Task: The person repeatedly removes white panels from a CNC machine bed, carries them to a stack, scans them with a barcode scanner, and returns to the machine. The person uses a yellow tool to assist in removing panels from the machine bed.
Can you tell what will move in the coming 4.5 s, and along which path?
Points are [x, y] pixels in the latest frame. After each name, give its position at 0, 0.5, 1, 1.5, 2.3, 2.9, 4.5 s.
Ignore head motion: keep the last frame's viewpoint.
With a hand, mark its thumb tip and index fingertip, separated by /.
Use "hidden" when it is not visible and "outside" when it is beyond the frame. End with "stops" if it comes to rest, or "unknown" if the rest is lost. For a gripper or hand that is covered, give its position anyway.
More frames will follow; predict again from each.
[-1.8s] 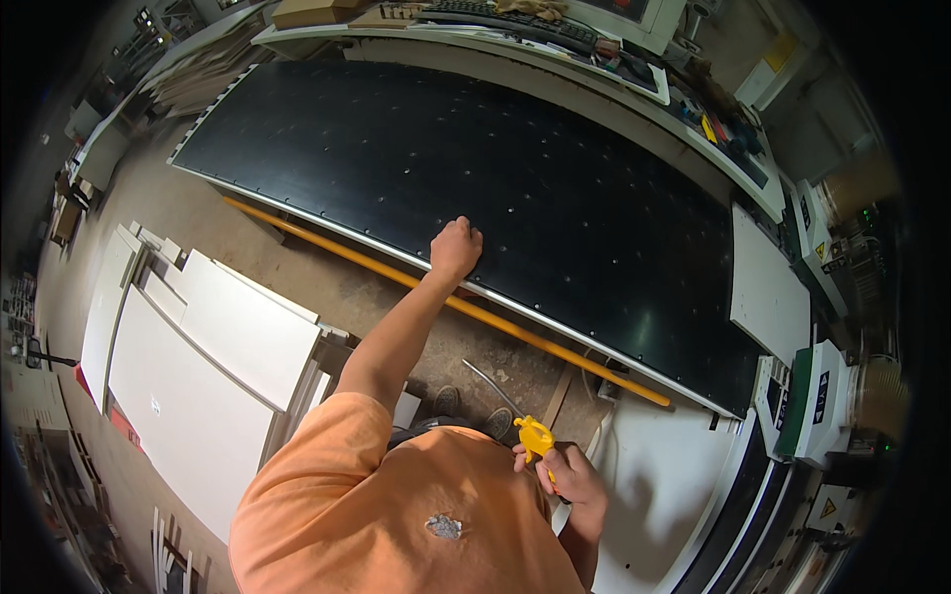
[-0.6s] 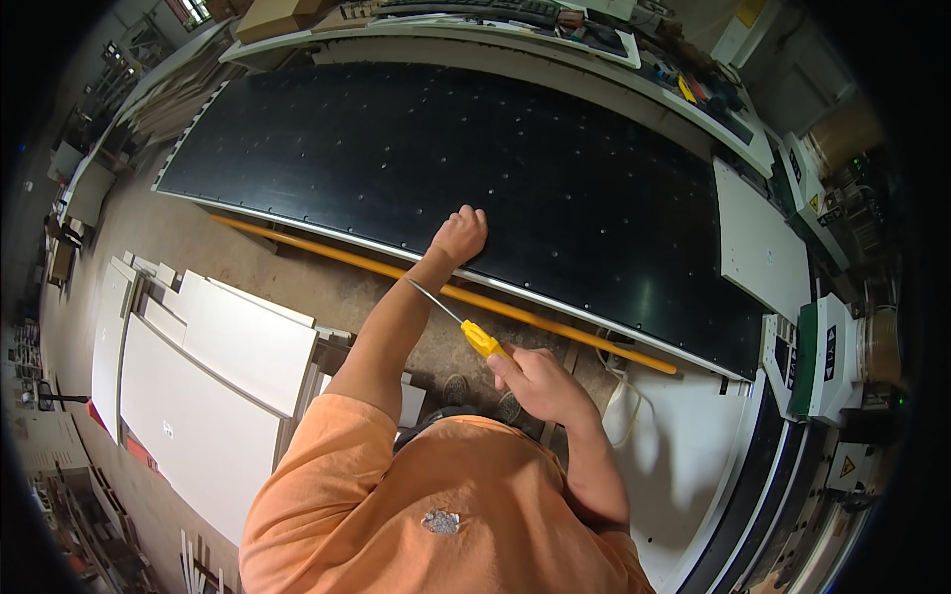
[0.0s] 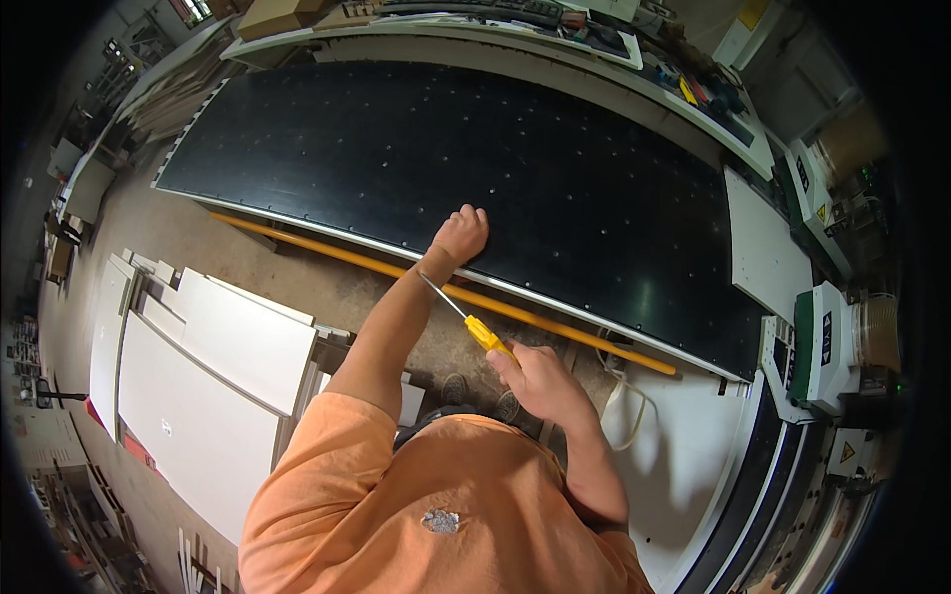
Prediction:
yellow air blow gun: [484, 336] [480, 387] [630, 366] [700, 423] [566, 328] [721, 365] [701, 291]
left hand: [477, 222]/[471, 222] [479, 222]/[470, 220] [463, 212]/[451, 215] [451, 208]/[437, 213] [453, 182]/[440, 190] [499, 179]/[484, 188] [589, 302]/[574, 296]
right hand: [492, 352]/[504, 364] [497, 405]/[500, 412] [624, 375]/[605, 389] [694, 423]/[677, 419] [583, 330]/[558, 353] [715, 360]/[697, 355] [685, 305]/[701, 306]

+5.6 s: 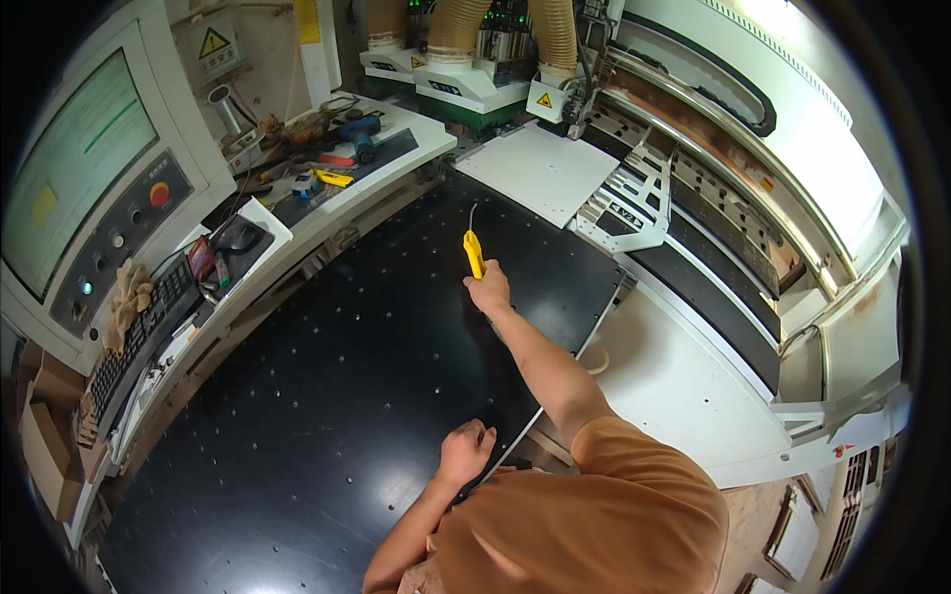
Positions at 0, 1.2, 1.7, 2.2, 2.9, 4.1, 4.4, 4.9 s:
yellow air blow gun: [474, 252] [492, 258] [569, 286] [574, 288] [573, 288] [622, 307] [643, 310] [551, 298]
left hand: [492, 428]/[482, 438] [487, 428]/[478, 438] [485, 428]/[476, 439] [481, 427]/[471, 439] [481, 426]/[471, 439] [479, 427]/[469, 439] [480, 427]/[470, 439] [438, 411]/[434, 424]
right hand: [469, 278]/[485, 268] [482, 284]/[500, 275] [556, 308]/[570, 304] [558, 309]/[570, 309] [558, 309]/[569, 308] [613, 309]/[600, 320] [637, 312]/[618, 316] [555, 305]/[540, 320]

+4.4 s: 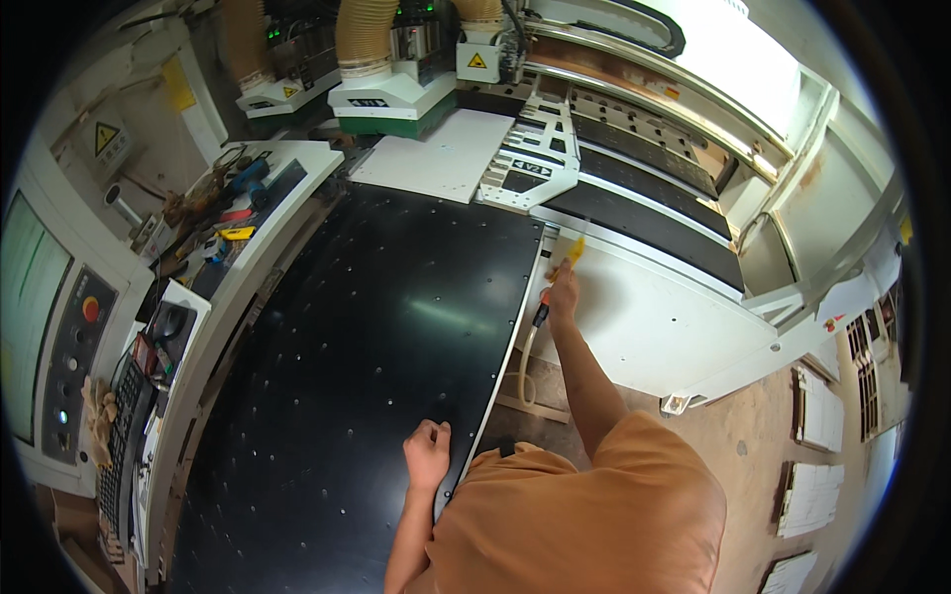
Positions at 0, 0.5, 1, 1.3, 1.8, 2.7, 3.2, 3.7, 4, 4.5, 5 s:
yellow air blow gun: [572, 255] [464, 281] [397, 454] [390, 451] [385, 444] [392, 454] [449, 283] [498, 242] stops
left hand: [445, 422]/[440, 437] [399, 421]/[402, 434] [314, 453]/[326, 463] [316, 454]/[332, 467] [313, 456]/[331, 469] [321, 461]/[323, 457] [325, 450]/[336, 463] [320, 457]/[328, 476] stops
right hand: [566, 259]/[550, 269] [480, 281]/[472, 299] [418, 430]/[434, 455] [413, 426]/[431, 451] [409, 421]/[424, 447] [415, 433]/[430, 452] [465, 286]/[475, 300] [495, 254]/[514, 259] stops

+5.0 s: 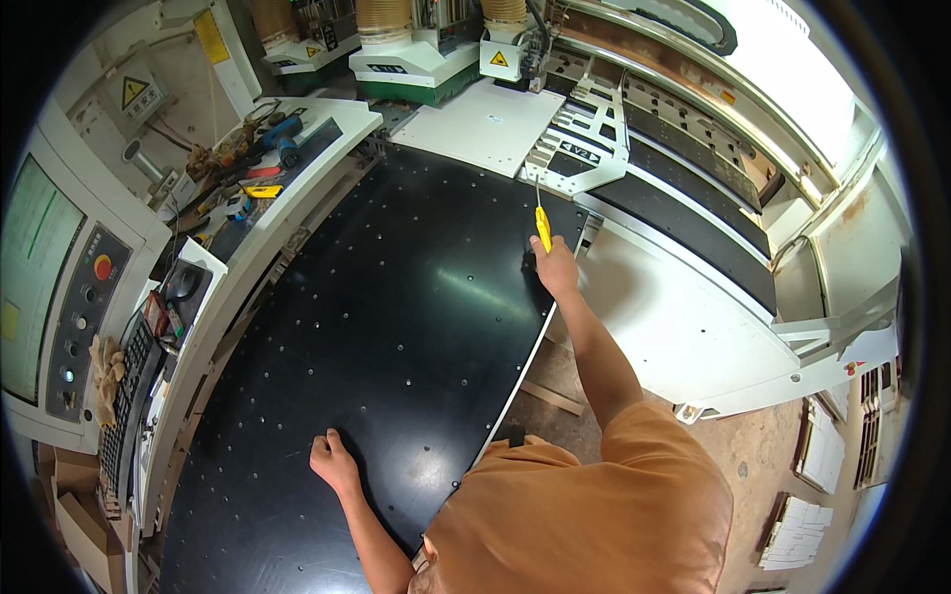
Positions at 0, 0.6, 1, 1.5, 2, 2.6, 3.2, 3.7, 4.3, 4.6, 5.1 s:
yellow air blow gun: [542, 227] [547, 204] [553, 192] [554, 188] [544, 142] [554, 145] [592, 280] [542, 349] stops
white grooved panel with label: [478, 128] [478, 128] [478, 128] [478, 128] [478, 128] [478, 128] [478, 128] [478, 128] [380, 262] [382, 276] [381, 375]
left hand: [328, 430]/[333, 451] [325, 436]/[332, 456] [325, 434]/[333, 453] [336, 417]/[344, 436] [338, 413]/[346, 432] [339, 410]/[346, 430] [348, 398]/[352, 418] [426, 356]/[421, 362] [415, 365]/[403, 373] [405, 394]/[396, 404] [370, 508]/[368, 518]
right hand: [534, 238]/[551, 249] [539, 218]/[554, 229] [543, 208]/[558, 220] [546, 206]/[558, 219] [546, 158]/[542, 183] [557, 160]/[550, 182] [579, 285]/[573, 285] [566, 270]/[572, 261] [531, 265]/[534, 256] [529, 258]/[532, 248] [497, 292]/[484, 274]

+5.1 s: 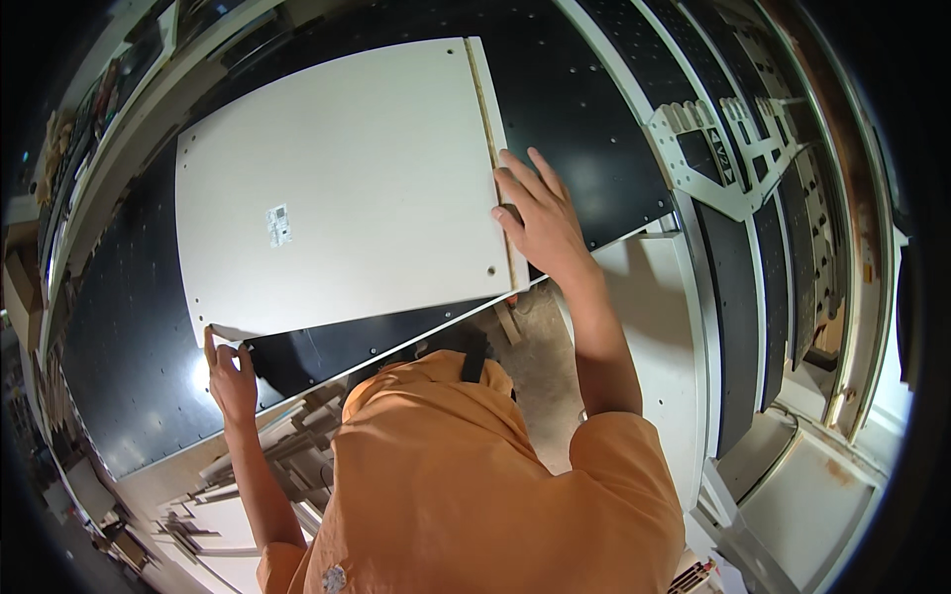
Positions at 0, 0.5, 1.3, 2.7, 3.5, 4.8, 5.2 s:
white grooved panel with label: [334, 200] [272, 304] [341, 146] [358, 381] [406, 509] [612, 586] [630, 582]
left hand: [239, 347]/[233, 356] [319, 411]/[340, 427] [307, 440]/[313, 430] [325, 488]/[330, 482] outside [679, 586]/[677, 583] [692, 577]/[690, 572]
right hand: [501, 210]/[502, 178] [382, 324]/[378, 278] [318, 450]/[311, 431] [547, 354]/[540, 327] [468, 509]/[461, 495] outside outside

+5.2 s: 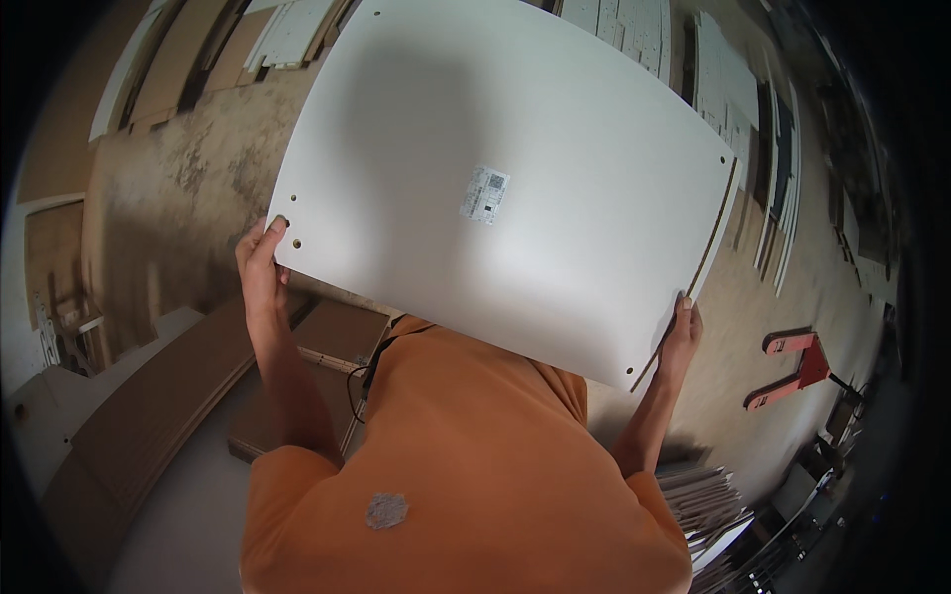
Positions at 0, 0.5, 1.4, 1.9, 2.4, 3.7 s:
white grooved panel with label: [498, 193] [409, 83] [553, 23] [591, 65] [692, 119] [649, 6]
left hand: [280, 218]/[289, 219] [234, 142]/[244, 148] outside [491, 21]/[485, 29] [645, 83]/[641, 89] [706, 239]/[702, 245]
right hand: [685, 297]/[673, 291] [556, 113]/[554, 133] [604, 137]/[592, 125] [610, 85]/[608, 88] [719, 167]/[709, 163] [673, 31]/[671, 31]

